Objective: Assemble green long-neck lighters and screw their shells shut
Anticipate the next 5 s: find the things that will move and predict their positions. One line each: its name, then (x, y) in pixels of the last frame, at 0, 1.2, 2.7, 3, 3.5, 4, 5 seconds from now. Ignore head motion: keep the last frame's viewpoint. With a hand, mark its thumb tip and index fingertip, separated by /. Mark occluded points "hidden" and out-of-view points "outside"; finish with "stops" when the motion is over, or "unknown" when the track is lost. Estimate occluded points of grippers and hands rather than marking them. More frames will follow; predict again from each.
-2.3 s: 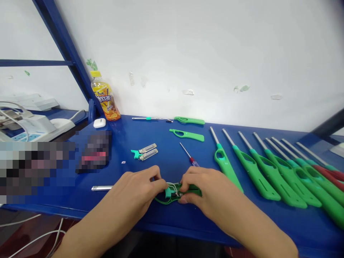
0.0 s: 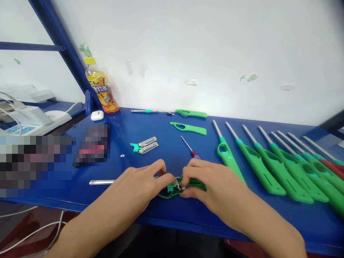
clear lighter fuel tank: (149, 148) (149, 148) (149, 148) (150, 148) (166, 161) (190, 154) (186, 159)
tiny white plastic piece: (123, 156) (123, 156) (123, 156) (123, 156) (123, 156) (123, 156) (136, 162)
left hand: (146, 184)/(173, 187) (150, 182)/(176, 187) (143, 154)/(145, 155) (144, 157)/(147, 158) (155, 163)/(169, 149) (118, 152)/(125, 147) (133, 160)/(132, 166)
right hand: (186, 190)/(185, 192) (191, 185)/(185, 193) (185, 182)/(180, 186) (187, 178)/(181, 183) (177, 169)/(170, 152) (184, 156)/(180, 153) (180, 159)/(176, 158)

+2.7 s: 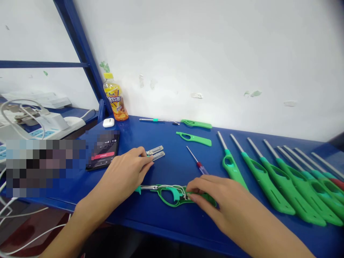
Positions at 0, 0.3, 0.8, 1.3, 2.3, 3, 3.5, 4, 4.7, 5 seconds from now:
clear lighter fuel tank: (157, 156) (158, 157) (174, 170) (198, 165) (193, 170) (186, 177) (185, 177) (187, 179) (181, 178) (180, 182)
tiny white plastic piece: (132, 162) (132, 162) (132, 162) (132, 162) (144, 169) (159, 168) (162, 161) (173, 169) (168, 169) (166, 173)
left hand: (151, 162)/(152, 163) (151, 165)/(154, 166) (163, 172)/(177, 159) (128, 159)/(134, 154) (141, 167)/(140, 173) (159, 171)/(157, 177) (167, 165)/(166, 161) (171, 168)/(171, 173) (161, 167)/(157, 181) (158, 168)/(151, 190)
right hand: (192, 193)/(186, 196) (193, 189)/(187, 194) (185, 179)/(178, 162) (192, 166)/(188, 164) (187, 170)/(184, 168) (180, 177)/(177, 175) (179, 176)/(177, 176) (180, 176)/(180, 180) (178, 180)/(173, 185) (177, 185)/(173, 194)

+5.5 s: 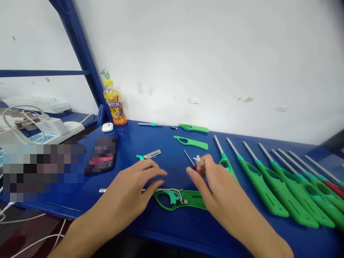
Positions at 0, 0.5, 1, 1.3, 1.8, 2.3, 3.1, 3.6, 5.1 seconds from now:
clear lighter fuel tank: (200, 166) (188, 186) (188, 189) (187, 189) (184, 184) (185, 186) (187, 170) (186, 175) (184, 177)
left hand: (162, 178)/(170, 175) (151, 188)/(157, 194) (151, 188)/(172, 191) (147, 188)/(171, 193) (150, 187)/(166, 197) (157, 189)/(166, 188) (172, 176)/(179, 175) (172, 176)/(180, 176) (172, 177)/(179, 179)
right hand: (188, 172)/(197, 178) (189, 188)/(192, 196) (201, 189)/(191, 197) (198, 188)/(188, 195) (197, 184)/(185, 191) (195, 182)/(183, 190) (187, 173)/(183, 174) (187, 175)/(186, 183) (185, 177)/(182, 185)

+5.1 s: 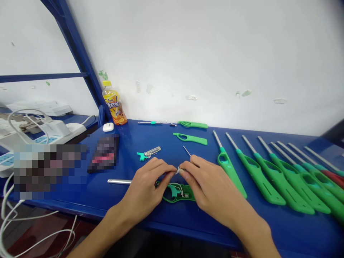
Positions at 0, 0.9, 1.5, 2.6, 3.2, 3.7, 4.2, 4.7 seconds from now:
clear lighter fuel tank: (183, 171) (190, 174) (190, 173) (189, 175) (189, 175) (189, 172) stops

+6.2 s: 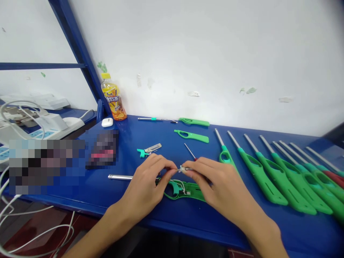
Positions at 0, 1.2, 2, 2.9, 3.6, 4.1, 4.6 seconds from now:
clear lighter fuel tank: (189, 170) (189, 172) (191, 173) (199, 184) (202, 186) (204, 188) (201, 192)
left hand: (173, 168)/(177, 172) (172, 169)/(177, 173) (170, 167)/(182, 166) (152, 178)/(157, 184) (162, 180)/(161, 187) (159, 183)/(179, 189) (164, 186)/(182, 190)
right hand: (187, 171)/(181, 170) (186, 173)/(180, 172) (185, 175)/(185, 176) (192, 187)/(194, 187) (195, 189)/(194, 188) (200, 190)/(193, 189) (203, 190)/(193, 194)

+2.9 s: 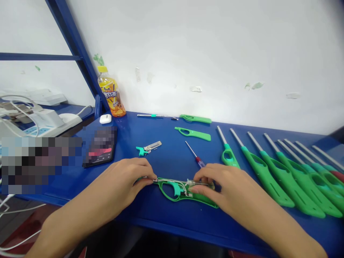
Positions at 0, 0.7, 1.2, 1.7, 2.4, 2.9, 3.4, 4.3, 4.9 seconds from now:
open green lighter body with metal neck: (176, 190) (178, 191) (179, 193) (180, 193) (180, 194) (181, 194) (183, 195) (179, 186) (179, 184)
clear lighter fuel tank: (200, 184) (203, 186) (205, 188) (202, 192) (203, 195) (199, 195) (201, 194) (204, 187) (204, 187)
left hand: (151, 177)/(157, 184) (161, 179)/(161, 187) (158, 183)/(179, 189) (164, 186)/(183, 191) (178, 201)/(183, 192) (180, 200)/(187, 193) (182, 198)/(194, 197) (181, 193)/(193, 191) (181, 193)/(191, 186)
right hand: (193, 187)/(195, 187) (196, 189)/(195, 188) (201, 190)/(194, 190) (205, 191)/(194, 194) (208, 196)/(192, 188) (208, 196)/(197, 201) (206, 195)/(200, 203) (192, 143)/(191, 134) (204, 146)/(199, 133)

